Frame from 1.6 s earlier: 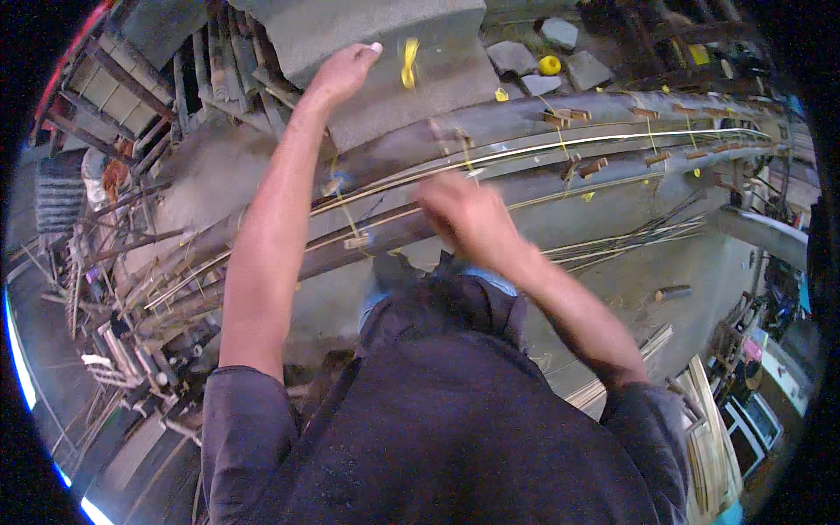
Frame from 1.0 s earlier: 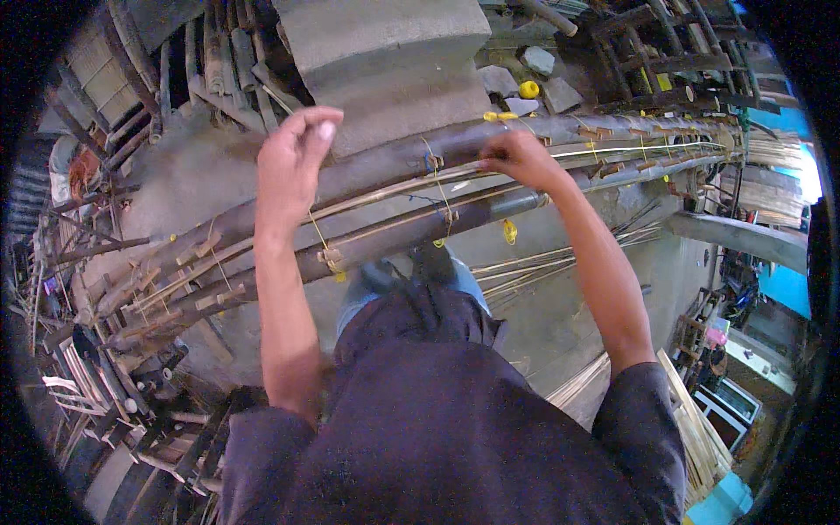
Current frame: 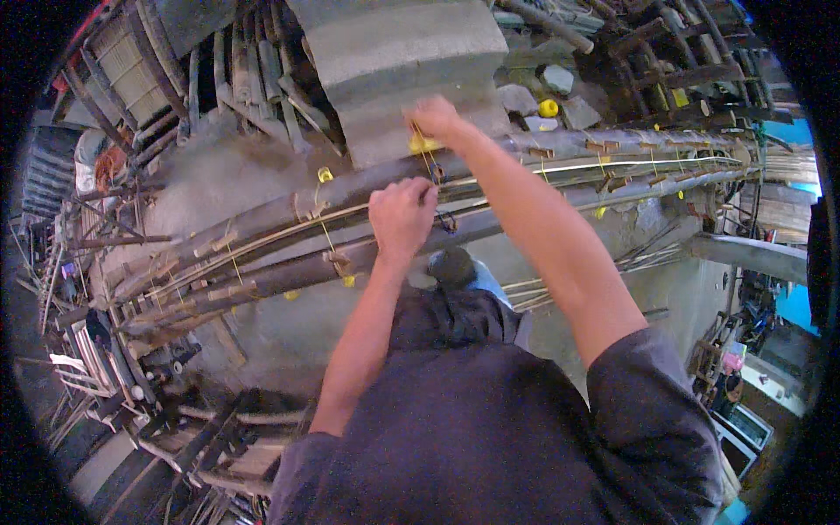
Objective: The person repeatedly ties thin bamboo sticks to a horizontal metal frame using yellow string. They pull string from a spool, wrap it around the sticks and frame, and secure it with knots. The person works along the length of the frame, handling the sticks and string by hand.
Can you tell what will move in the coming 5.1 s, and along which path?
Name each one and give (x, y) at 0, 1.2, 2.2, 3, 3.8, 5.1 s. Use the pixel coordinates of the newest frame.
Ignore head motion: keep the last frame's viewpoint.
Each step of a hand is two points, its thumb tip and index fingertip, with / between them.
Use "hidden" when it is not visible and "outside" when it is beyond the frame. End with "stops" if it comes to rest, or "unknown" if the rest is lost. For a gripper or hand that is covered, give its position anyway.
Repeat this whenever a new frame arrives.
yellow string bundle: (420, 142) (479, 106) hidden (382, 148) hidden hidden
yellow string bundle: (349, 280) (349, 280) (349, 280) (264, 177) hidden hidden
yellow string bundle: (324, 175) (324, 175) hidden (320, 305) (319, 281) hidden
yellow string bundle: hidden hidden hidden hidden (225, 310) (283, 320)
left hand: (436, 191)/(426, 189) (387, 105)/(381, 107) (326, 222)/(322, 221) (307, 204)/(313, 206) (209, 281)/(213, 270) (252, 267)/(249, 251)
right hand: (399, 113)/(408, 117) (422, 326)/(403, 298) (268, 252)/(290, 244) (317, 331)/(329, 329) (264, 260)/(260, 251) (227, 311)/(229, 307)

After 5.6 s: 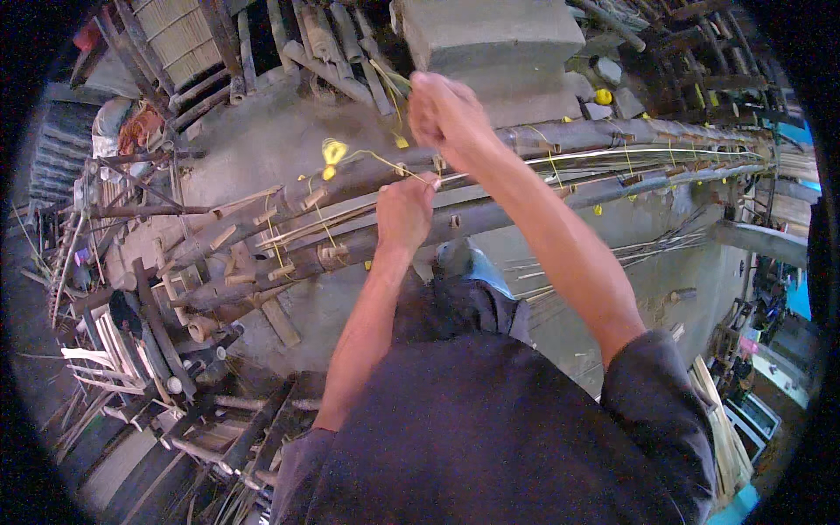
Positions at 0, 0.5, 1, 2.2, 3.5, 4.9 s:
yellow string bundle: (398, 87) (449, 108) hidden hidden hidden hidden
yellow string bundle: hidden hidden hidden (371, 260) (286, 99) hidden
left hand: (436, 185)/(435, 181) (428, 104)/(417, 123) (318, 158)/(325, 158) (366, 304)/(373, 291) (328, 221)/(329, 222) (291, 243)/(292, 233)
right hand: (407, 119)/(406, 134) (452, 172)/(456, 165) (446, 191)/(446, 195) (468, 181)/(472, 193) (296, 211)/(316, 228) (288, 357)/(292, 348)

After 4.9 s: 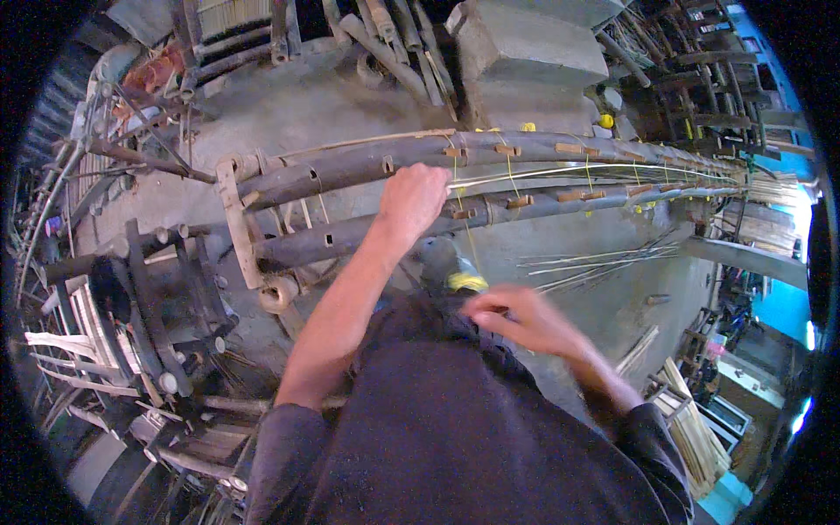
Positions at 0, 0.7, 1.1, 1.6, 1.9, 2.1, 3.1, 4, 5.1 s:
long thin bamboo stick: hidden hidden hidden hidden hidden hidden hidden (605, 283) (650, 258)
yellow string bundle: (465, 282) (476, 177) (480, 110) (361, 56) (374, 69) hidden hidden hidden hidden
yellow string bundle: hidden (448, 75) (374, 253) (546, 282) hidden hidden hidden hidden hidden
left hand: (443, 192)/(439, 184) (448, 180)/(435, 183) (477, 131)/(462, 154) (357, 3)/(359, 21) (393, 28)/(365, 29) (457, 27)/(432, 19) (673, 184)/(674, 179) (638, 203)/(639, 192) (633, 174)/(624, 169)
right hand: (476, 310)/(471, 302) (464, 62)/(461, 71) (387, 287)/(389, 285) (514, 412)/(519, 383) (546, 304)/(552, 288) (559, 299)/(555, 293) (578, 272)/(572, 273) (585, 296)/(581, 298) (602, 242)/(600, 243)

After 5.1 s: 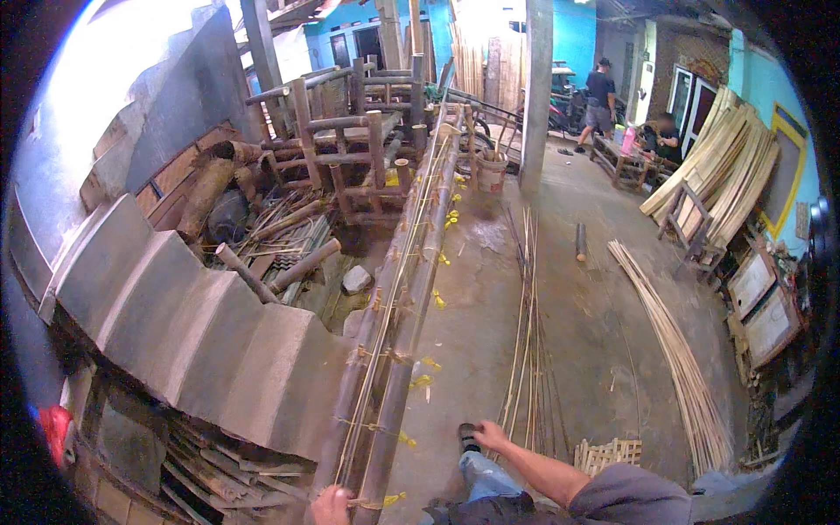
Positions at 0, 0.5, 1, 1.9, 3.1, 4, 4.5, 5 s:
long thin bamboo stick: (514, 354) (533, 353) (530, 295) (514, 201) (445, 135) (448, 134) (445, 154) (444, 155)
left hand: (347, 494)/(346, 493) outside (459, 333)/(460, 323) (444, 139)/(444, 137) (439, 125)/(428, 124) (447, 147)/(448, 155) stops
right hand: (470, 435)/(474, 429) (535, 484)/(542, 486) (503, 338)/(503, 339) (506, 198)/(509, 204) (456, 119)/(454, 121) (452, 118)/(452, 124) (476, 165)/(471, 167) (418, 138)/(417, 142)

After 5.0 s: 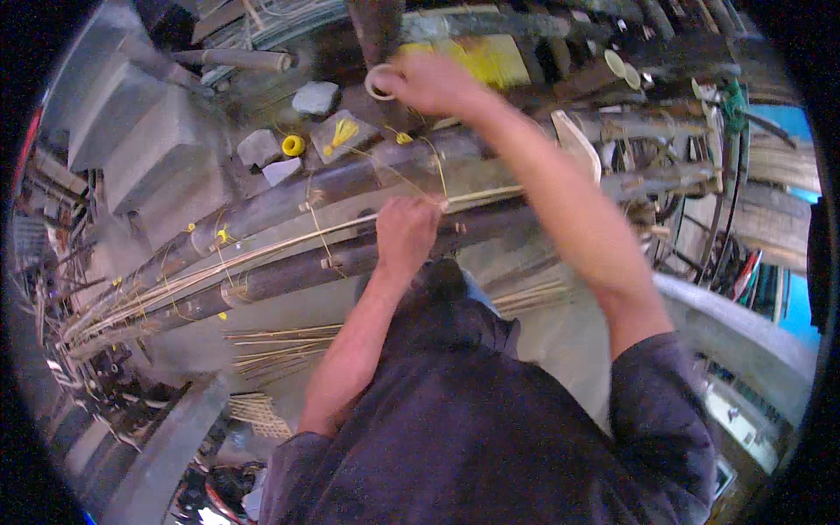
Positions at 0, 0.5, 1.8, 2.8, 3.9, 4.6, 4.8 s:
long thin bamboo stick: (322, 234) (325, 229) (419, 203) (257, 254) (257, 254) (257, 254) (268, 249)
yellow string bundle: (341, 134) (401, 104) hidden hidden hidden hidden hidden
yellow string bundle: (403, 138) (394, 294) (457, 252) hidden hidden hidden hidden
yellow string bundle: hidden hidden hidden hidden (326, 142) (226, 237) hidden
yellow string bundle: hidden hidden hidden hidden (303, 337) (249, 340) (167, 279)
left hand: (442, 208)/(436, 205) (440, 130)/(444, 146) (547, 185)/(536, 186) (367, 95)/(360, 87) (307, 173)/(317, 188) (213, 241)/(221, 229) (236, 262)/(238, 258)
right hand: (371, 103)/(373, 101) (401, 293)/(409, 291) (516, 108)/(525, 109) (463, 334)/(456, 301) (312, 316)/(323, 315) (232, 324)/(231, 320) (144, 263)/(154, 245)

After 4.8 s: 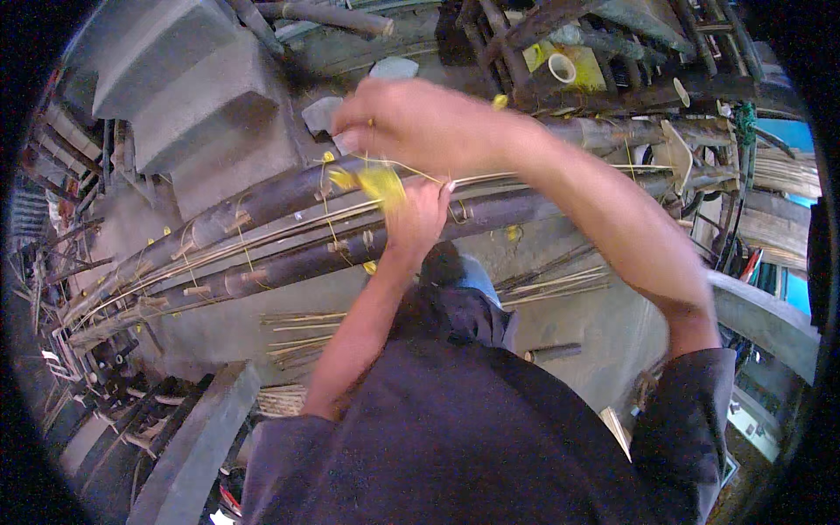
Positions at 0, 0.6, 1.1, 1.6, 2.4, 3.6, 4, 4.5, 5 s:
long thin bamboo stick: (354, 210) (372, 208) (372, 208) (372, 208) (352, 222) (360, 206) (324, 222) (324, 222) (332, 204)
yellow string bundle: (378, 184) (409, 79) (475, 119) (475, 119) (475, 119) hidden hidden hidden hidden
yellow string bundle: hidden hidden hidden (294, 165) (319, 318) (360, 277) stops
yellow string bundle: hidden hidden hidden hidden hidden (189, 231) (219, 175) (251, 177) hidden
yellow string bundle: hidden hidden hidden hidden hidden (276, 153) (282, 294) hidden hidden
yellow string bundle: hidden hidden hidden hidden hidden hidden hidden (232, 301) (170, 239)
left hand: (448, 187)/(439, 186) (460, 120)/(456, 138) (370, 71)/(367, 52) (283, 174)/(289, 157) (329, 219)/(329, 218) (270, 240)/(268, 235) (228, 220)/(246, 224) (184, 167)/(191, 162) (210, 264)/(212, 260)
right hand: (375, 144)/(380, 129) (408, 286)/(416, 283) (468, 217)/(474, 197) (353, 291)/(353, 285) (315, 303)/(327, 301) (247, 156)/(263, 149) (259, 323)/(268, 320) (237, 339)/(249, 306) (158, 186)/(176, 177)

